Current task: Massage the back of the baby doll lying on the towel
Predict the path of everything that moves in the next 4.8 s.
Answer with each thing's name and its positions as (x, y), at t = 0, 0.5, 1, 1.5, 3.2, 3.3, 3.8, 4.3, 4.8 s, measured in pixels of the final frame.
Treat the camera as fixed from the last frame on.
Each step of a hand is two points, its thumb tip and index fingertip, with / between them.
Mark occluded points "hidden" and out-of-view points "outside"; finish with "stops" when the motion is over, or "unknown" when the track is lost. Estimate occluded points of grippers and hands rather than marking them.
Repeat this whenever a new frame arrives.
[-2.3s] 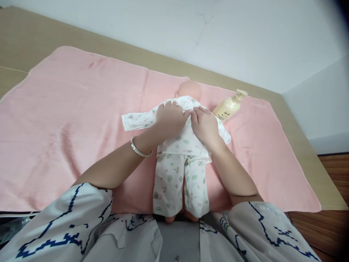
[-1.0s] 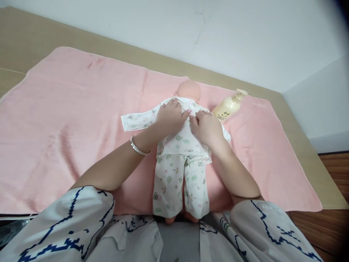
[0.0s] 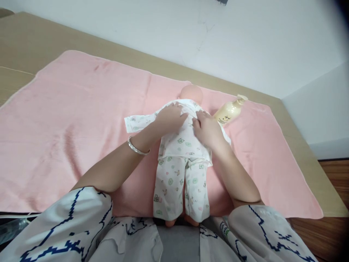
left hand: (187, 114)/(184, 114) (191, 116)/(186, 111) (192, 125)/(190, 121) (190, 112)/(188, 110) (198, 124)/(188, 111) (197, 120)/(187, 110) (191, 122)/(190, 111) (186, 113)/(187, 109) (181, 111)/(180, 104)
right hand: (194, 119)/(191, 116) (195, 115)/(194, 109) (195, 113)/(193, 108) (191, 116)/(191, 110) (193, 113)/(193, 109) (194, 116)/(195, 110) (197, 116)/(193, 109) (192, 120)/(190, 114) (190, 124)/(191, 111)

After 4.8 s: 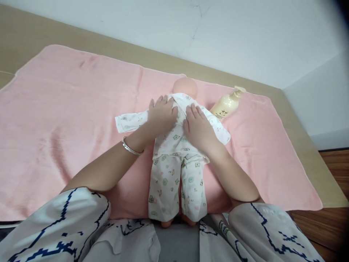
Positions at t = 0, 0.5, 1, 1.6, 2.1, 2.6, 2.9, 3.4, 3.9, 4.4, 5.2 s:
left hand: (175, 107)/(174, 100) (187, 122)/(187, 110) (179, 110)/(178, 100) (181, 115)/(179, 108) (183, 121)/(182, 111) (181, 125)/(181, 112) (181, 115)/(182, 109) (182, 121)/(185, 112) (180, 113)/(184, 109) (181, 113)/(183, 102) (180, 108)/(177, 98)
right hand: (184, 121)/(185, 107) (191, 111)/(190, 101) (187, 112)/(187, 100) (188, 116)/(188, 104) (191, 112)/(189, 103) unknown

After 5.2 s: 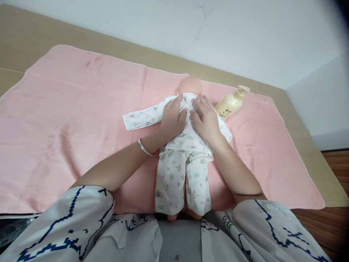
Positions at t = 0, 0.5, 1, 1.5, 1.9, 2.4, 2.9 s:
left hand: (185, 106)/(182, 96) (188, 107)/(186, 99) (191, 111)/(196, 103) (211, 70)/(225, 77) (227, 64)/(237, 74) (195, 80)/(217, 92) (190, 91)/(210, 97)
right hand: (193, 111)/(190, 99) (193, 113)/(191, 99) (218, 100)/(220, 82) (235, 98)/(244, 77) (232, 98)/(232, 87) (232, 102)/(233, 83) (204, 106)/(205, 84)

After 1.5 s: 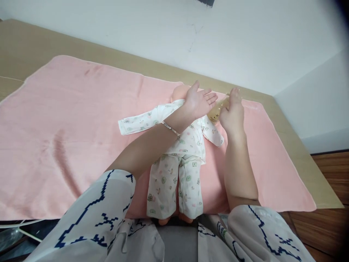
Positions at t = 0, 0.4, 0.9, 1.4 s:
left hand: (199, 80)/(213, 87) (213, 76)/(224, 84) (184, 90)/(206, 99) (179, 100)/(199, 104)
right hand: (223, 105)/(231, 87) (221, 106)/(220, 95) (221, 109)/(221, 92) (193, 113)/(194, 93)

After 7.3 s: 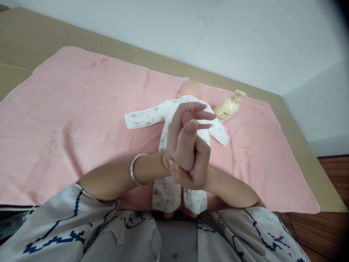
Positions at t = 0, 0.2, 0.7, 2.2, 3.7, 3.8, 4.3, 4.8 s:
left hand: (196, 117)/(207, 109) (192, 112)/(204, 105) (182, 98)/(183, 96) (181, 104)/(183, 103) (184, 110)/(184, 103) (183, 110)/(183, 101) (187, 111)/(183, 105) (190, 115)/(184, 118)
right hand: (166, 162)/(171, 129) (163, 157)/(165, 121) (172, 126)/(176, 104) (187, 120)/(191, 108) (193, 117)/(192, 110) (192, 118)/(189, 112) (193, 115)/(192, 111) (194, 111)/(193, 104)

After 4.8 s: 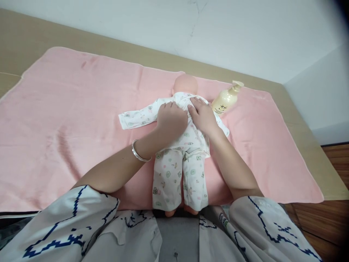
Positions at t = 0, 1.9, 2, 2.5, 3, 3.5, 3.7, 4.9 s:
left hand: (186, 111)/(180, 115) (194, 113)/(185, 116) (190, 108)/(184, 114) (186, 106)/(181, 107) (185, 105)/(179, 105) (191, 116)/(180, 118) (190, 114)/(181, 120) (186, 109)/(179, 104)
right hand: (190, 106)/(188, 99) (192, 105)/(187, 104) (192, 105)/(187, 106) (189, 107)/(187, 106) (190, 111)/(190, 114) (191, 104)/(191, 107) (191, 105)/(190, 108) (189, 112)/(190, 112)

